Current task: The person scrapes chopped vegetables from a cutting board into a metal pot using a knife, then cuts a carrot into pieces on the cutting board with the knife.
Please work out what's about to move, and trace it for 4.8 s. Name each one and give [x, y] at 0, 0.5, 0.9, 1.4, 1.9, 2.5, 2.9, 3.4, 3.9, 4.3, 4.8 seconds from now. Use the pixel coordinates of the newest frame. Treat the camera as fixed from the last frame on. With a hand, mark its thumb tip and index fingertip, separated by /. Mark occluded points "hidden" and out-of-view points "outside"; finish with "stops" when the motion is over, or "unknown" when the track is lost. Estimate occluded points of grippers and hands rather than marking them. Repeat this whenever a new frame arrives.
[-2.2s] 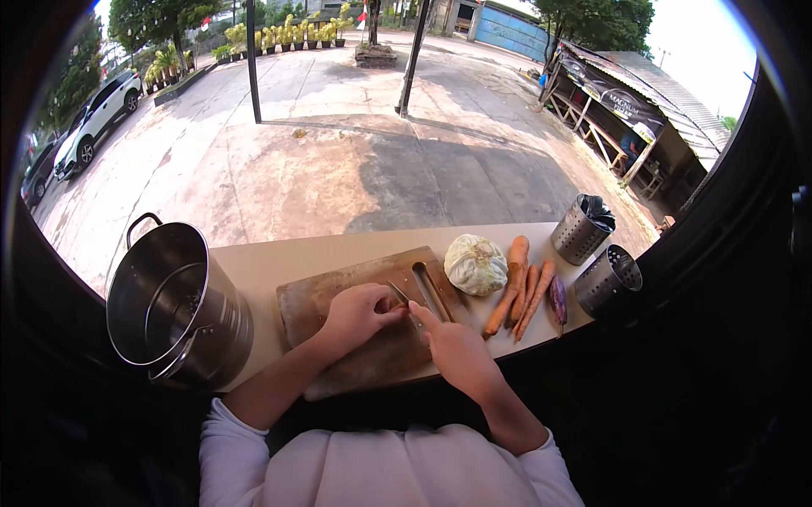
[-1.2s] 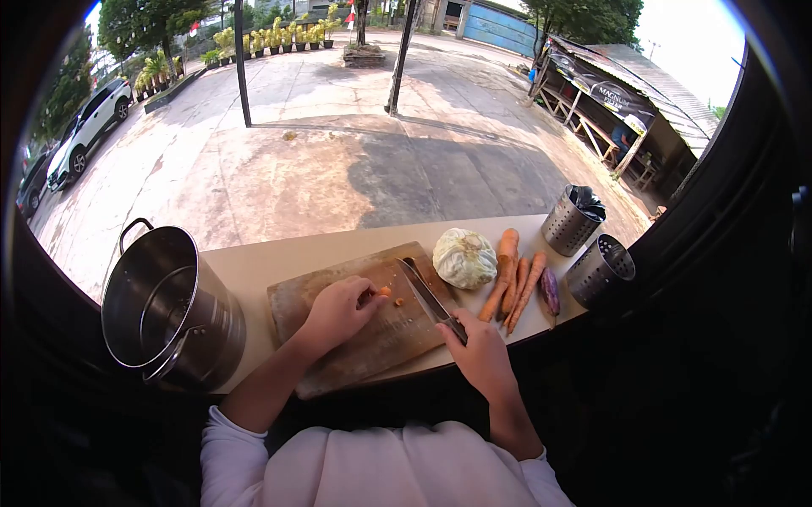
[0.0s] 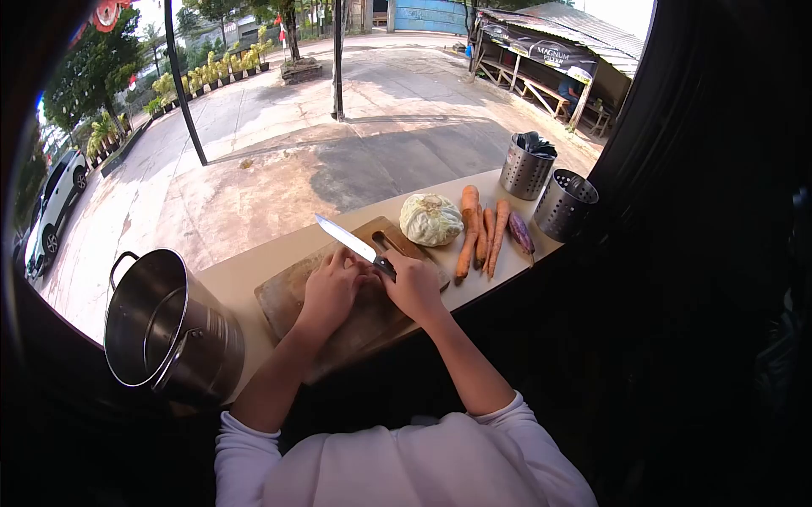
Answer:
kitchen knife with black handle: [357, 245] [369, 257] [465, 297] [578, 345] [571, 367] [585, 366] [591, 356] [578, 341] [511, 301] [409, 278] [398, 276]
thin peeled carrot: [344, 296] [344, 296] [344, 296] [344, 296] [344, 296] [344, 296] [344, 296] [344, 296] [344, 296] [337, 302] [260, 290]
black plastic bag: hidden hidden hidden [573, 364] [573, 364] [581, 363] [592, 359] [568, 372] hidden hidden hidden
left hand: [362, 279]/[363, 271] [378, 289]/[379, 284] [478, 332]/[479, 327] [556, 370]/[557, 367] [545, 388]/[546, 385] [539, 388]/[540, 382] [561, 370]/[565, 365] [539, 368]/[545, 364] [434, 348]/[443, 338] [326, 334]/[311, 327] [265, 302]/[260, 285]
right hand: [382, 271]/[384, 264] [386, 292]/[395, 279] [486, 330]/[494, 319] [570, 362]/[572, 363] [569, 375]/[573, 374] [584, 377]/[588, 368] [586, 374]/[588, 370] [569, 359]/[574, 362] [516, 327]/[515, 334] [426, 304]/[423, 298] [411, 306]/[406, 301]

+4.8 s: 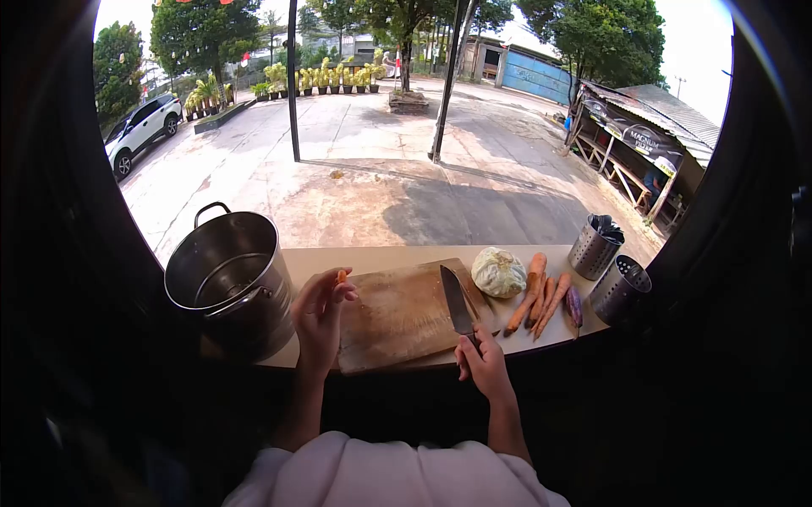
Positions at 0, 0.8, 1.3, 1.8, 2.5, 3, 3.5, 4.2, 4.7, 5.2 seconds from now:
kitchen knife with black handle: [459, 309] [419, 330] [416, 324] [430, 319] [447, 310] [456, 306] stops
thin peeled carrot: [341, 278] [359, 331] [363, 328] [363, 326] [368, 319] stops
left hand: [345, 287]/[346, 273] [395, 320]/[398, 315] [395, 319]/[399, 315] [397, 321]/[398, 313] [404, 302]/[395, 299] [390, 273]/[382, 272] [360, 260]/[359, 258] [357, 255]/[355, 257] [382, 298]/[370, 291] [373, 328]/[369, 315]
right hand: [462, 338]/[459, 334] [437, 369]/[431, 334] [430, 359]/[424, 327] [445, 356]/[437, 322] [448, 334]/[452, 324] [450, 334]/[448, 325] [451, 334]/[447, 321] [451, 333]/[448, 320] [453, 332]/[448, 319] [452, 333]/[456, 321]

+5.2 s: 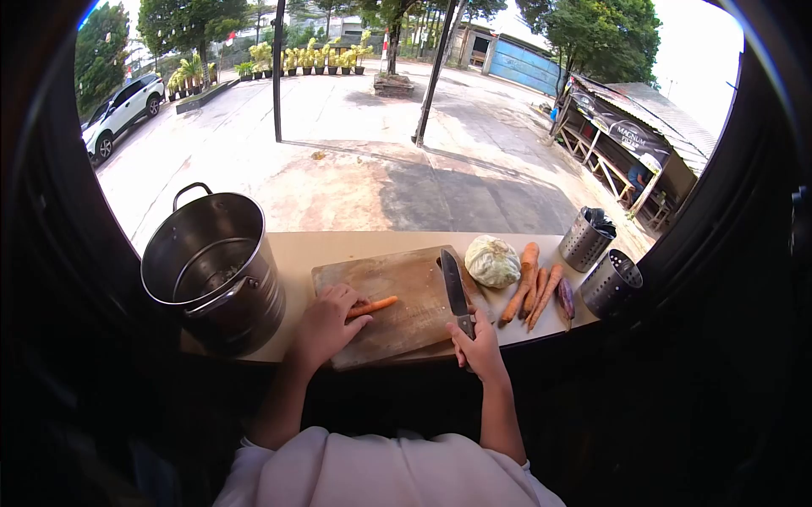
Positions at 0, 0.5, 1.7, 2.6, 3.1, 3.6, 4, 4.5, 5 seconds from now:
kitchen knife with black handle: [455, 292] [468, 292] [419, 315] [409, 301] [438, 308] [442, 318] [430, 318] [418, 314] [409, 306]
thin peeled carrot: [363, 309] [386, 312] [384, 310] [383, 311] [381, 310] [391, 313] stops
left hand: [366, 320]/[361, 306] [389, 316]/[389, 307] [386, 315]/[400, 305] [387, 316]/[401, 303] [382, 319]/[384, 304] [388, 321]/[393, 307] stops
right hand: [449, 325]/[452, 311] [453, 327]/[456, 307] [430, 354]/[428, 320] [415, 332]/[414, 301] [444, 336]/[446, 300] [449, 347]/[451, 315] [442, 351]/[439, 317] [431, 353]/[425, 316] [425, 351]/[419, 307]

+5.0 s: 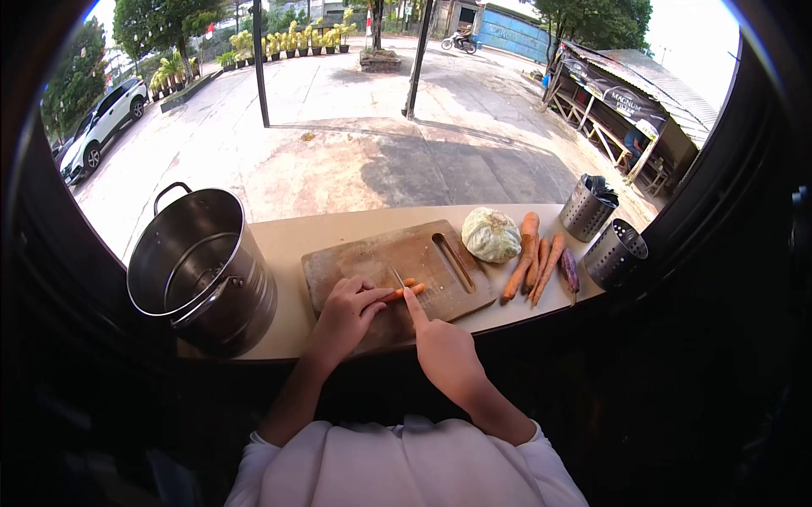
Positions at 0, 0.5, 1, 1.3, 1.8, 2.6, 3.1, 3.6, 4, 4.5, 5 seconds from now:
kitchen knife with black handle: [405, 289] [448, 276] [464, 263] [461, 270] [453, 277] [445, 291] [438, 292] [425, 300] [420, 298] [410, 290] [449, 266]
thin peeled carrot: [387, 298] [370, 286] [371, 276] [375, 281] [408, 304] [404, 300] [402, 301] [400, 300] stops
left hand: [384, 308]/[390, 292] [370, 296]/[372, 282] [376, 284]/[378, 267] [367, 292]/[370, 276] [403, 315]/[407, 296] [401, 312]/[401, 299] [400, 310]/[399, 298] [395, 310]/[397, 299] [394, 310]/[397, 297] [396, 312]/[398, 297] [391, 306]/[393, 295]
right hand: [425, 336]/[415, 290] [450, 310]/[457, 270] [466, 292]/[470, 256] [469, 300]/[470, 262] [465, 307]/[462, 267] [461, 317]/[452, 287] [457, 318]/[444, 285] [447, 336]/[435, 299] [441, 335]/[429, 298] [434, 334]/[420, 289] [465, 295]/[467, 276]

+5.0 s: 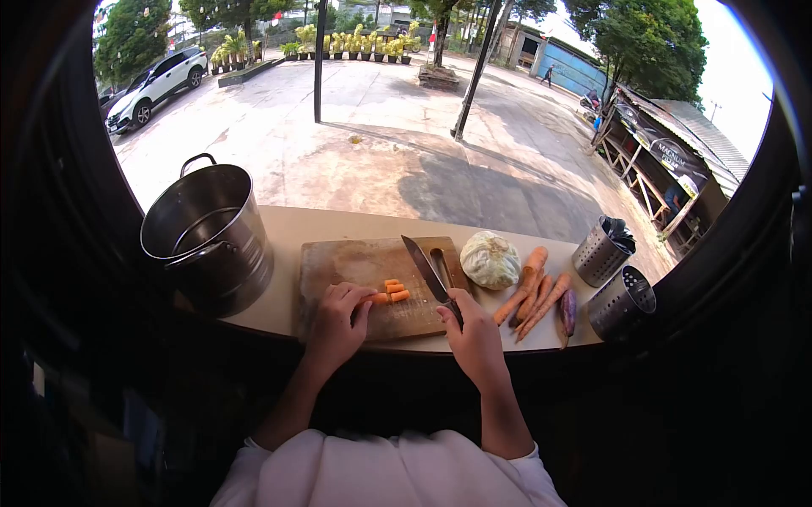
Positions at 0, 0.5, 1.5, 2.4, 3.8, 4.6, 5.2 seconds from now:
kitchen knife with black handle: [431, 279] [445, 307] [415, 269] [423, 278] [397, 297] [391, 289] [391, 289]
small tapered carrot piece: [391, 283] [391, 283] [385, 266] [379, 264] stops
left hand: [367, 305]/[372, 296] [365, 301]/[367, 291] [385, 313]/[385, 298] [378, 311]/[379, 299] stops
right hand: [441, 311]/[447, 293] [474, 319]/[470, 311] [437, 277]/[431, 270] [438, 305]/[442, 292] [410, 336]/[404, 303] [413, 333]/[403, 296] [408, 332]/[401, 296]

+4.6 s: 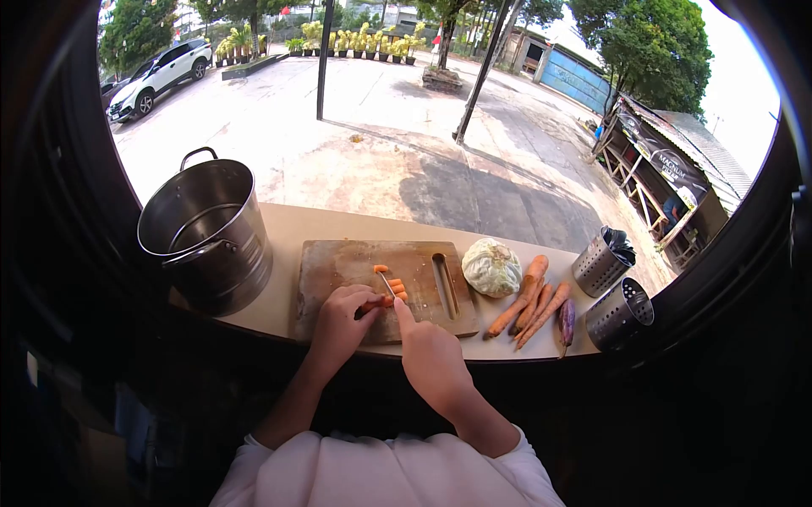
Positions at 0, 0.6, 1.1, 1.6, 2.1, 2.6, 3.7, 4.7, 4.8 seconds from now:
kitchen knife with black handle: [393, 294] [393, 294] [393, 296] [390, 307] [380, 302] [375, 300] [408, 305] [357, 303] [356, 303]
thin peeled carrot: [377, 303] [378, 303] [377, 304] [371, 305] [368, 306] [364, 304] [344, 303] stops
left hand: [379, 311]/[378, 298] [379, 311]/[376, 298] [381, 309]/[376, 300] [367, 314]/[364, 294] [367, 313]/[361, 305] [366, 311]/[358, 304] [344, 309]/[351, 295] [346, 301]/[329, 302] [347, 302]/[329, 305]
right hand: [414, 340]/[405, 302] [408, 338]/[402, 301] [403, 338]/[403, 308] [404, 346]/[404, 310] [396, 349]/[392, 315] [400, 351]/[388, 307] [420, 342]/[424, 306] [370, 340]/[369, 302] [368, 341]/[368, 305]

